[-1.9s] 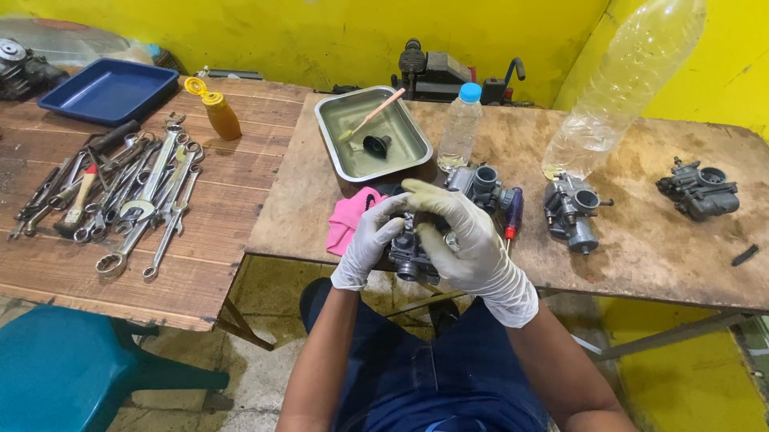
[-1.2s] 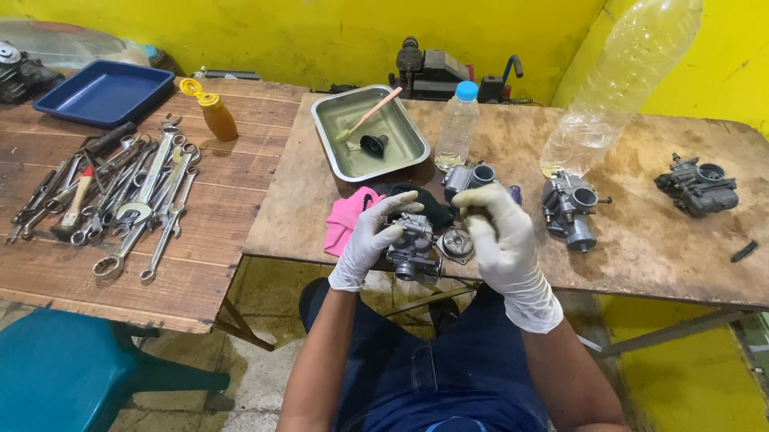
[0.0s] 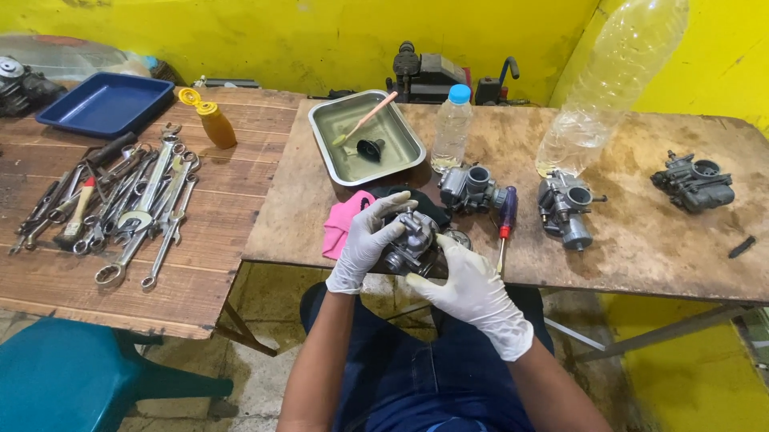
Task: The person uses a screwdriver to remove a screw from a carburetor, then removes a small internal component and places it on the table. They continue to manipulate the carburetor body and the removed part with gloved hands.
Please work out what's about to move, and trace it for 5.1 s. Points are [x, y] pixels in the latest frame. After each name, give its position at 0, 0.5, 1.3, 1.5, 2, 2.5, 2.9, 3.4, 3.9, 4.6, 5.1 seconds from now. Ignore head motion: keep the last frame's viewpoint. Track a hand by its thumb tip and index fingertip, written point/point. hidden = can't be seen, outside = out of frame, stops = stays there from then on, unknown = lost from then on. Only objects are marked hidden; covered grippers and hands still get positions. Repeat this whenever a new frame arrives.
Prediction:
short brown-handled screwdriver: hidden [460, 233] [428, 212] [424, 212] [414, 207] [407, 219] [409, 212] stops
left hand: [407, 225]/[407, 190] [405, 222]/[408, 192] [413, 256]/[418, 201] [413, 257]/[418, 203] [408, 254]/[412, 205] [415, 253]/[417, 205] [411, 253]/[413, 207] [407, 252]/[407, 209] [412, 255]/[414, 207] stops
right hand: [405, 279]/[425, 241] [469, 218]/[466, 195] [425, 204]/[430, 182] [421, 205]/[425, 184] [415, 211]/[414, 179] [394, 233]/[400, 203] [405, 210]/[401, 194] [392, 223]/[399, 198] [405, 206]/[397, 189] [397, 221]/[401, 200] [399, 207]/[398, 194]

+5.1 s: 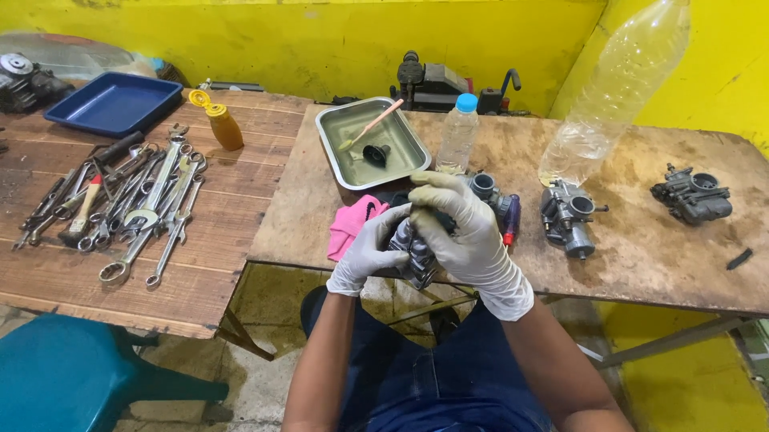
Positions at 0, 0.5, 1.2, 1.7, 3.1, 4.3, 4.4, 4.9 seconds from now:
short brown-handled screwdriver: [417, 212] [411, 221] [417, 221] [424, 215] [432, 216] [440, 211] [440, 207] [447, 211]
right hand: [410, 209]/[410, 196] [408, 219]/[397, 209] [405, 224]/[405, 204] [419, 211]/[416, 198] [428, 215]/[431, 204] [440, 202]/[429, 190] [440, 199]/[431, 182] [442, 209]/[447, 187]

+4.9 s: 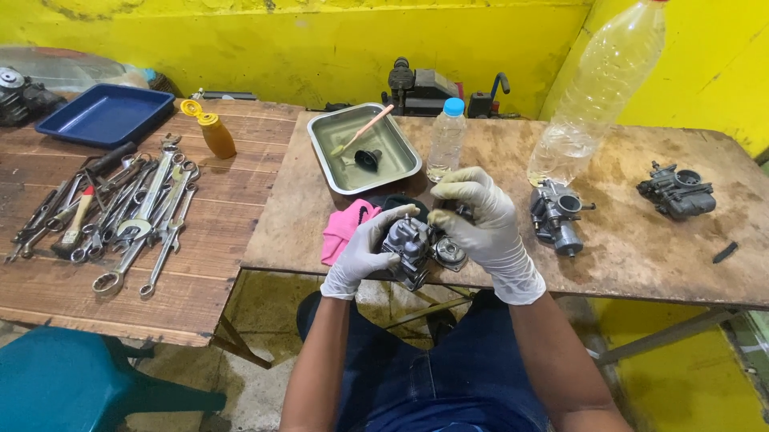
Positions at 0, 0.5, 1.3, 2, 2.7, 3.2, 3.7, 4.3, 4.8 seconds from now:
right hand: [431, 212]/[436, 190] [428, 202]/[421, 189] [432, 202]/[431, 193] [431, 204]/[429, 191] [433, 198]/[432, 185] [423, 208]/[433, 189] [429, 198]/[427, 186] [439, 197]/[434, 185] [436, 202]/[435, 185]

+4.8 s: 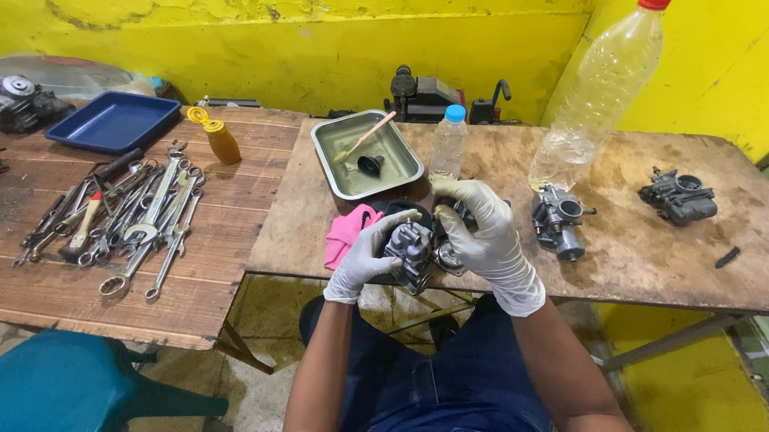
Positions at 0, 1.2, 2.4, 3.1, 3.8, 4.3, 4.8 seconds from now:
short brown-handled screwdriver: [437, 214] [439, 215] hidden hidden [426, 227] [460, 193] [470, 198]
left hand: [407, 267]/[414, 213] [408, 267]/[415, 213] [418, 282]/[416, 207] [425, 282]/[421, 211] [420, 279]/[415, 213] [424, 275]/[425, 216] [426, 274]/[427, 215]
right hand: [439, 206]/[437, 190] [434, 207]/[437, 194] [421, 268]/[399, 217] [412, 264]/[408, 220] [422, 247]/[410, 215] [467, 180]/[462, 160] [478, 181]/[477, 168]

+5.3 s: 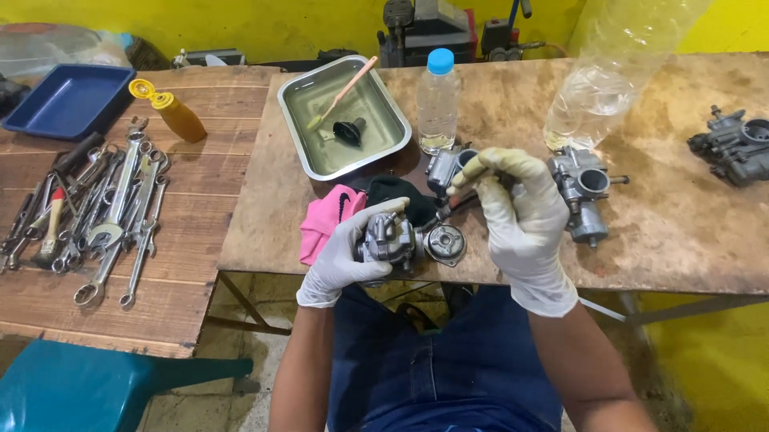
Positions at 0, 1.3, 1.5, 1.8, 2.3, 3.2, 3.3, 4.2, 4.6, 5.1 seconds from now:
grey metal carburetor: [389, 241] [385, 248] [382, 246] [385, 241] [391, 240] [396, 247] [396, 247] [394, 246] [392, 250] [390, 258]
short brown-handled screwdriver: [458, 200] hidden hidden [419, 203] [447, 182] [446, 191] [448, 190] [454, 195] [457, 195] [449, 212]
left hand: [400, 277]/[400, 204] [397, 274]/[396, 225] [402, 270]/[399, 217] [406, 279]/[405, 203] [396, 272]/[400, 211] [388, 282]/[407, 210] [389, 282]/[406, 208] [391, 276]/[400, 211] [388, 286]/[397, 219] [381, 295]/[394, 229]
right hand: [480, 177]/[481, 158] [395, 220]/[378, 212] [381, 250]/[379, 210] [433, 197]/[409, 177] [454, 180]/[454, 155] [446, 188]/[444, 163] [447, 186]/[446, 163] [462, 188]/[462, 163] [466, 188]/[464, 160] [455, 211]/[457, 184]

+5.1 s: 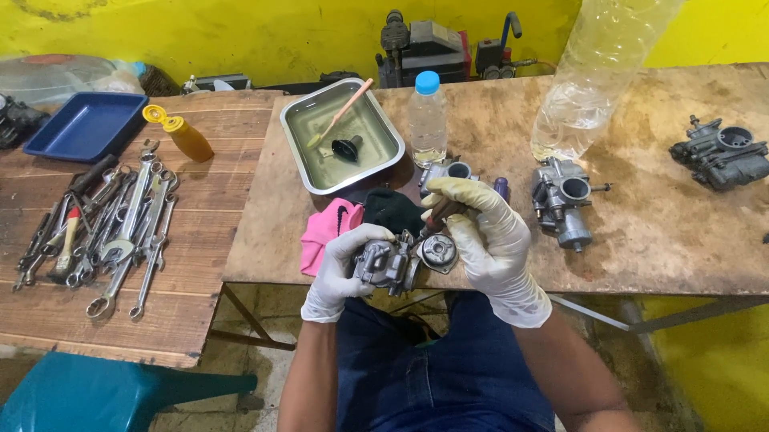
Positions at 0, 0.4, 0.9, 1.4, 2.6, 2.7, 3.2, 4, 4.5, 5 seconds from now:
short brown-handled screwdriver: [436, 217] [432, 218] [426, 195] [419, 193] [404, 195] [403, 201] [400, 201] [394, 202] stops
left hand: [376, 299]/[389, 236] [375, 293]/[382, 238] [379, 278]/[385, 221] stops
right hand: [442, 216]/[443, 191] [440, 218]/[441, 194] [433, 188]/[430, 163] [425, 183]/[420, 160] [384, 196]/[391, 170] [387, 187]/[392, 172] [384, 180]/[373, 170] [377, 189]/[370, 170] [379, 191]/[372, 180] [373, 197]/[374, 175]

